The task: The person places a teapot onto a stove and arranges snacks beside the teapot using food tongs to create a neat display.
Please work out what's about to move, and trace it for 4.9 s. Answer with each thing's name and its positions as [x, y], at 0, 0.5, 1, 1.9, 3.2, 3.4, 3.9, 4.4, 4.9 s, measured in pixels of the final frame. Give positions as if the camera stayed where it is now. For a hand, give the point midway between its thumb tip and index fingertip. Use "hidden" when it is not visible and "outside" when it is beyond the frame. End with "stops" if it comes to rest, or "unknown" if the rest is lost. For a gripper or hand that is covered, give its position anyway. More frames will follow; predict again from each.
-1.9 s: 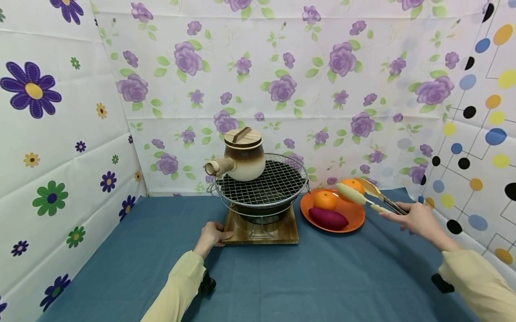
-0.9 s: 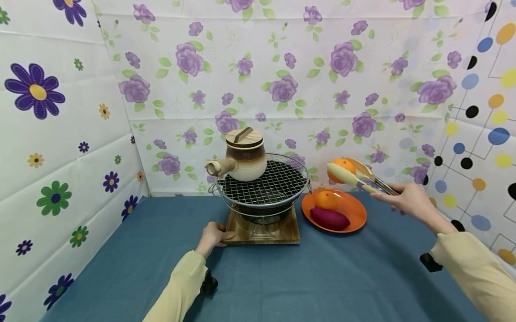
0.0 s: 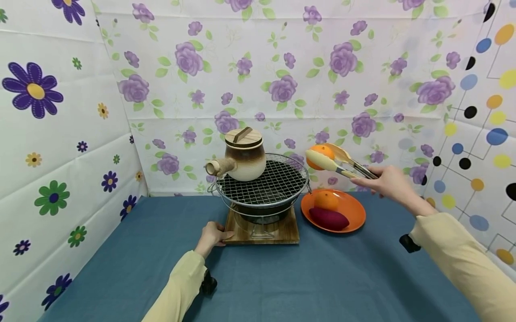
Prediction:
cream-tipped metal tongs: [347, 166] [332, 162] [321, 161] [309, 162] [302, 161] [302, 162] [303, 162] [307, 164] [314, 164]
orange: [320, 157] [307, 154] [297, 153] [287, 155] [281, 155] stops
right hand: [350, 178] [336, 173] [325, 173] [312, 173] [307, 173] [306, 172] [308, 175] [313, 177] [317, 175]

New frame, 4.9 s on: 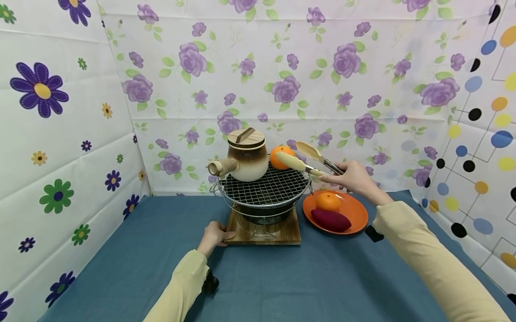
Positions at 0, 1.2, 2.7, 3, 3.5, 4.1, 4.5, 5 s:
cream-tipped metal tongs: [316, 165] [336, 167] [360, 184] [359, 188] [360, 193] [358, 199] [357, 202] [355, 204]
right hand: [319, 176] [341, 176] [361, 196] [366, 201] [363, 206] [363, 205] [360, 211] [360, 215]

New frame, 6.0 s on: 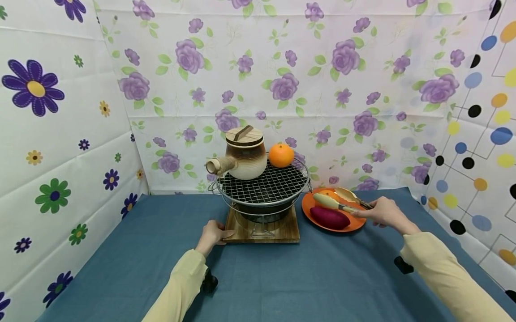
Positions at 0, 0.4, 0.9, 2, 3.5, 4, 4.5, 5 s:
cream-tipped metal tongs: [350, 205] [349, 205] [348, 205] [347, 205] [352, 201] [356, 197] [360, 194] [362, 189]
orange: [327, 199] [327, 199] [327, 199] [328, 197] [331, 193] [335, 190] [336, 186] [337, 181]
right hand: [356, 216] [356, 214] [353, 213] [351, 213] [353, 211] [357, 209] [360, 206] [362, 201]

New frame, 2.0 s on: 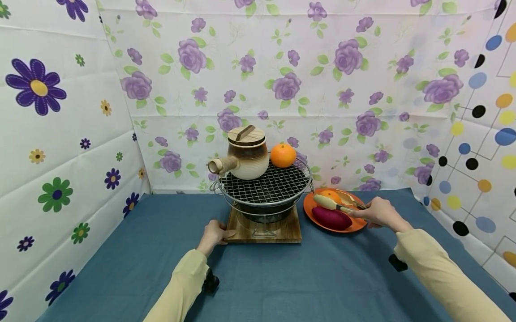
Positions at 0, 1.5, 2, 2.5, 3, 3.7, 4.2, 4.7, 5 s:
cream-tipped metal tongs: [349, 206] [355, 201] [359, 198] [362, 195] [364, 190] [362, 183] [360, 177] [358, 173] [354, 169]
orange: [330, 198] [334, 194] [337, 190] [339, 187] [340, 182] [337, 175] [334, 168] [330, 163] [326, 160]
right hand: [353, 214] [355, 212] [359, 210] [362, 207] [364, 202] [364, 197] [363, 187] [362, 181] [359, 182]

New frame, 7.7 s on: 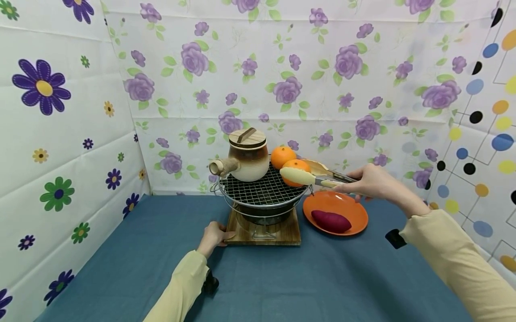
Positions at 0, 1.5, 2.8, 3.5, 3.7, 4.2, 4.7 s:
cream-tipped metal tongs: [325, 177] [337, 165] [367, 171] [374, 182] [374, 185] [372, 194] [369, 204]
right hand: [333, 183] [348, 173] [373, 181] [378, 193] [379, 197] [378, 207] [374, 212]

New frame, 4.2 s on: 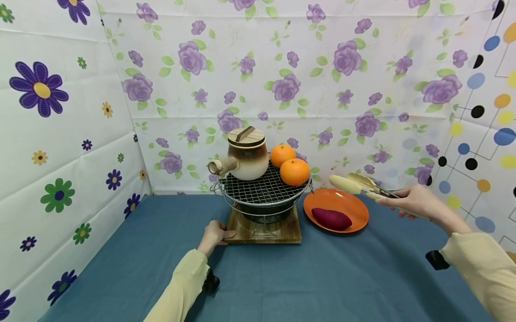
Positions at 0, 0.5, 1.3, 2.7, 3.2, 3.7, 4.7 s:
cream-tipped metal tongs: [372, 191] [369, 201] [366, 211] [361, 223] [361, 224] [361, 225] [369, 210]
purple sweet potato: [332, 219] [332, 219] [332, 219] [332, 219] [332, 219] [332, 217] [338, 200]
right hand: [378, 204] [374, 210] [371, 219] [367, 228] [365, 229] [365, 230] [375, 215]

